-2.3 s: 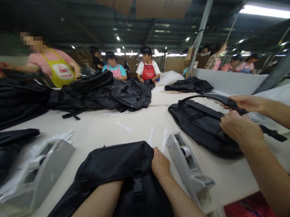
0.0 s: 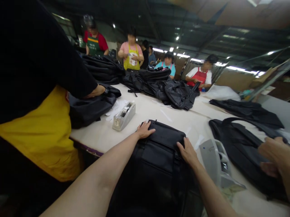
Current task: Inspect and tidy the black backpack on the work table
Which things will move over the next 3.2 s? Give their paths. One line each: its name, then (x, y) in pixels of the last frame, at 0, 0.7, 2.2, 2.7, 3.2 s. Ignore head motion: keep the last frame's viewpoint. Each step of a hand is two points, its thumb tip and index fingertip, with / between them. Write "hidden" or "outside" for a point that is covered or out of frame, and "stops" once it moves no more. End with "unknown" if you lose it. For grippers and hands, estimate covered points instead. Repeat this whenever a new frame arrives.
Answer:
black backpack: (154, 172) (149, 178) (134, 176) (192, 182) (165, 155)
left hand: (156, 129)/(151, 121) (108, 170)/(107, 162) unknown
right hand: (179, 143)/(185, 138) (154, 147)/(156, 139) (216, 70)/(207, 47) (218, 134)/(212, 126) (203, 137)/(195, 132)

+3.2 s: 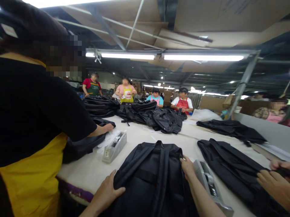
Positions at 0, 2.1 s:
left hand: (122, 188)/(116, 172) (147, 136)/(149, 136)

